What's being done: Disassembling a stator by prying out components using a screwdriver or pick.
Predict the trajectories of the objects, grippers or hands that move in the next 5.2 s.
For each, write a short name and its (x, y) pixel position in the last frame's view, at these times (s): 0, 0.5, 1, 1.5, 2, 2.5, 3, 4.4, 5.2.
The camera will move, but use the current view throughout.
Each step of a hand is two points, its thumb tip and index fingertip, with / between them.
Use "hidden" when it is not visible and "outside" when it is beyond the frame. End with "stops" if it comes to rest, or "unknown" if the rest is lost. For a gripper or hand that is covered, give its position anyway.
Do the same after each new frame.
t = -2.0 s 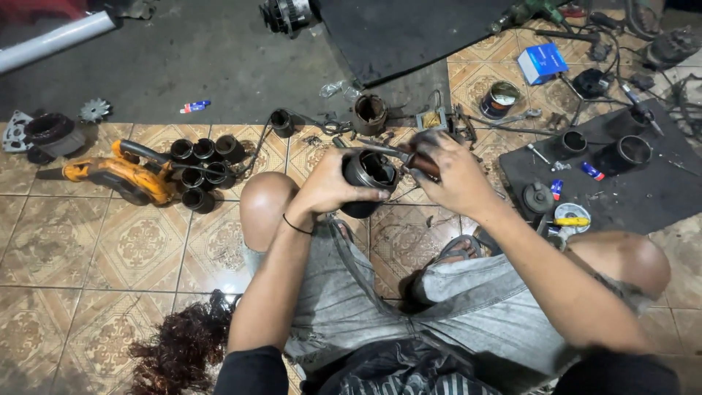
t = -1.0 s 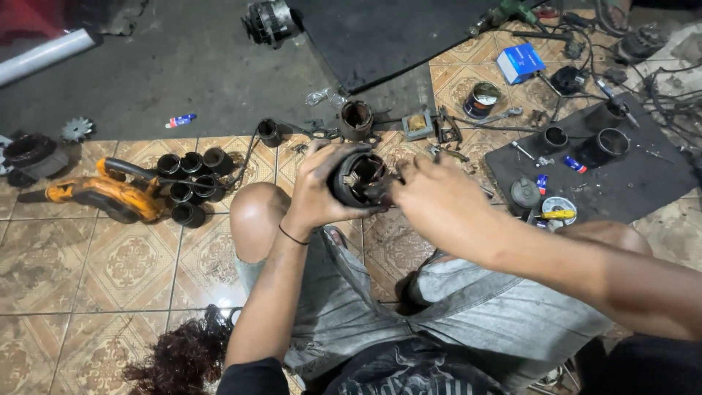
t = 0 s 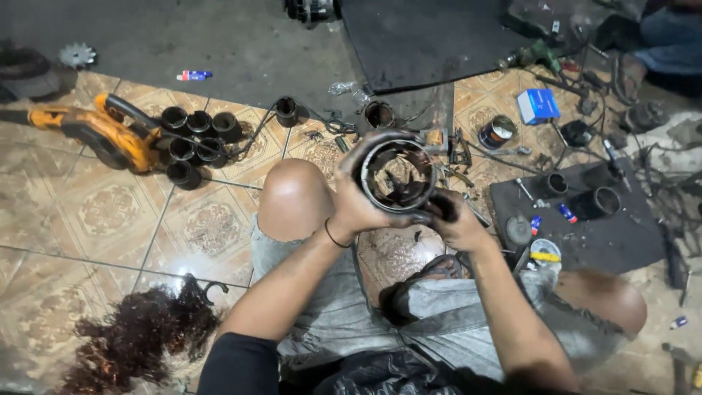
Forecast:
black cylindrical stator housing: (396, 173) (391, 170) (346, 130) (368, 137) (414, 185) (411, 198) (344, 167) (400, 185) (404, 170)
long-nose pliers with dark red handles: (434, 203) (424, 201) (381, 214) (479, 195) (470, 173) (695, 38) (611, 179) (432, 170) (445, 169)
left hand: (425, 218)/(401, 139) (419, 215)/(397, 135) (305, 105)/(338, 109) (346, 108)/(363, 115) (433, 202)/(425, 169) (423, 225)/(422, 187) (366, 178)/(352, 152) (418, 180)/(402, 174) (418, 194)/(415, 146)
right hand: (421, 219)/(420, 207) (409, 208)/(410, 199) (378, 234)/(383, 238) (473, 222)/(479, 228) (472, 192)/(475, 192) (658, 46)/(673, 51) (593, 169)/(592, 180) (433, 185)/(439, 170) (444, 188)/(450, 182)

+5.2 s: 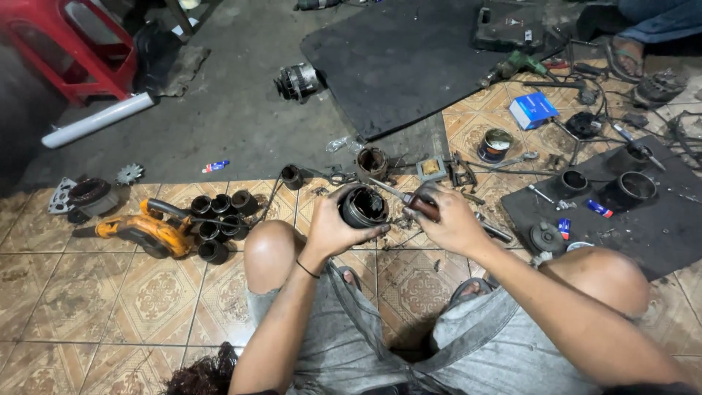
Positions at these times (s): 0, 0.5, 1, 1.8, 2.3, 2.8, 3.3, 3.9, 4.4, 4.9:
black cylindrical stator housing: (363, 212) (369, 212) (373, 214) (374, 213) (374, 214) (375, 215) (377, 216) (378, 216) (377, 216) (369, 210)
left hand: (381, 230)/(369, 188) (391, 229)/(373, 194) (394, 233)/(379, 200) (395, 234)/(380, 201) (396, 233)/(380, 200) (396, 235)/(380, 201) (398, 236)/(383, 202) (398, 236)/(382, 201) (397, 235)/(382, 201) (394, 229)/(373, 193)

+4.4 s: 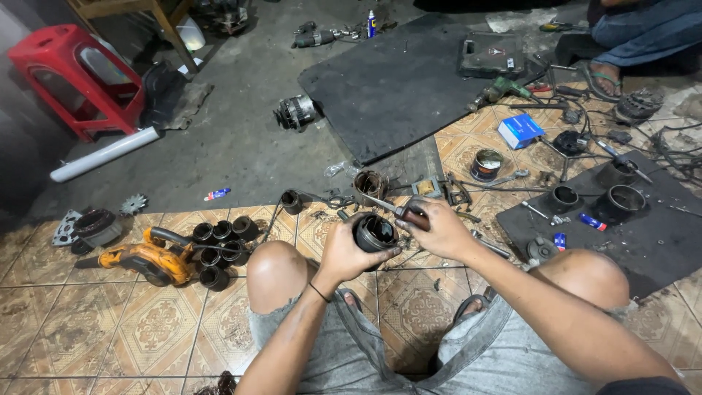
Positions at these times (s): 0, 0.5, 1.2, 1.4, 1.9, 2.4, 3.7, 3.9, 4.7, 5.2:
black cylindrical stator housing: (374, 235) (366, 230) (363, 229) (346, 219) (330, 222) (294, 219) (284, 231) (315, 237) (309, 224) (279, 215)
long-nose pliers with dark red handles: (403, 212) (409, 216) (407, 211) (425, 210) (525, 145) (588, 155) (461, 298) (393, 262) (351, 249) (322, 278)
left hand: (394, 253)/(378, 220) (390, 247)/(370, 213) (386, 248)/(367, 210) (369, 237)/(348, 200) (351, 242)/(333, 203) (319, 223)/(289, 202) (324, 250)/(275, 205) (352, 262)/(308, 214) (293, 224)/(302, 207) (235, 208)/(277, 201)
right hand: (411, 229)/(413, 224) (416, 228)/(418, 224) (413, 225)/(417, 223) (425, 227)/(427, 219) (518, 161)/(525, 168) (591, 158)/(588, 159) (477, 304)/(468, 305) (392, 283)/(389, 273) (340, 247)/(345, 257) (326, 290)/(334, 296)

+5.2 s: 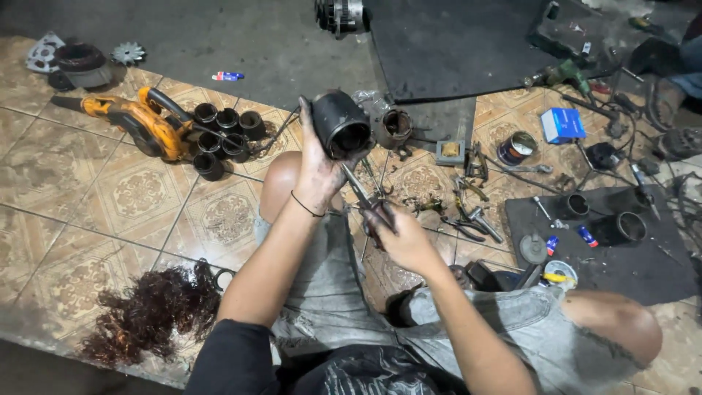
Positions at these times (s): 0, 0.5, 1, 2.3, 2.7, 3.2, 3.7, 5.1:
black cylindrical stator housing: (341, 125) (362, 135) (372, 152) (406, 189) (391, 185) (326, 143) (342, 185) (359, 163)
long-nose pliers with dark red handles: (369, 206) (383, 188) (444, 221) hidden (566, 181) (528, 227) (470, 215) (425, 224)
left hand: (298, 99)/(342, 109) (340, 105)/(363, 113) (401, 174)/(380, 121) (416, 216)/(420, 159) (415, 207)/(413, 154) (340, 162)/(327, 132) (358, 196)/(337, 173) (371, 64)/(378, 24)
right hand: (369, 220)/(374, 228) (382, 200)/(378, 206) (448, 232)/(444, 234) outside (556, 187)/(562, 193) (534, 242)/(542, 249) (462, 243)/(470, 249) unknown

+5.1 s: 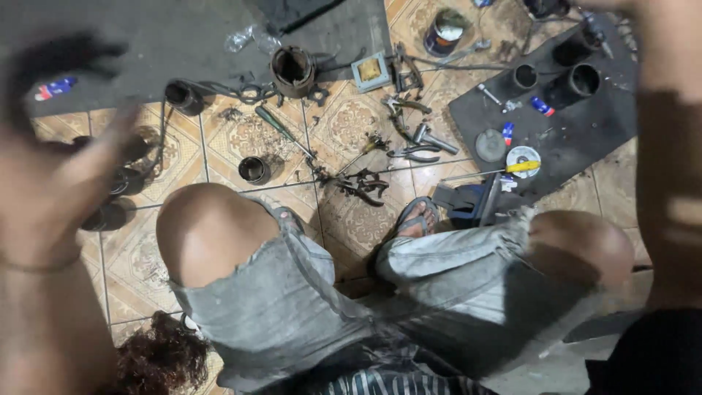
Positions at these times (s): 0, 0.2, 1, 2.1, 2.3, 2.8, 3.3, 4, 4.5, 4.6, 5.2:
strand of copper winding wire: hidden hidden hidden hidden hidden (359, 25) outside (347, 18) (337, 21) (343, 30) (344, 25)
left hand: (144, 109)/(100, 49) (386, 69)/outside (389, 68)/(376, 71) (311, 13)/outside (340, 10)/(362, 9) (320, 2)/outside (369, 16)/outside outside outside outside outside

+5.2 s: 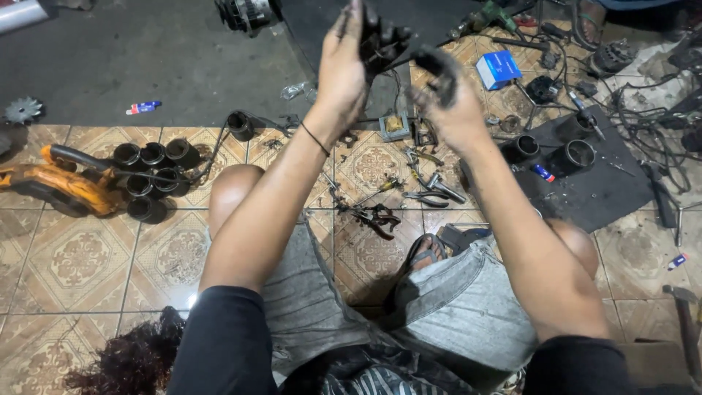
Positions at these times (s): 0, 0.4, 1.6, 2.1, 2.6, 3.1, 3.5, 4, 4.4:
strand of copper winding wire: (386, 55) (356, 50) (405, 110) (397, 99) (417, 44) (309, 37) (349, 66) (415, 110) (418, 98)
left hand: (357, 12)/(376, 13) (354, 10)/(363, 33) (389, 120)/(376, 130) (387, 97)/(375, 120) (414, 65)/(437, 70) outside (353, 61)/(340, 82) (410, 133)/(387, 144) (409, 108)/(398, 132)
right hand: (403, 98)/(417, 55) (392, 131)/(389, 134) (437, 115)/(432, 101) (471, 105)/(463, 98) (418, 107)/(409, 91) (390, 134)/(381, 124) (426, 119)/(419, 120) (444, 97)/(461, 67) (467, 81)/(448, 66)

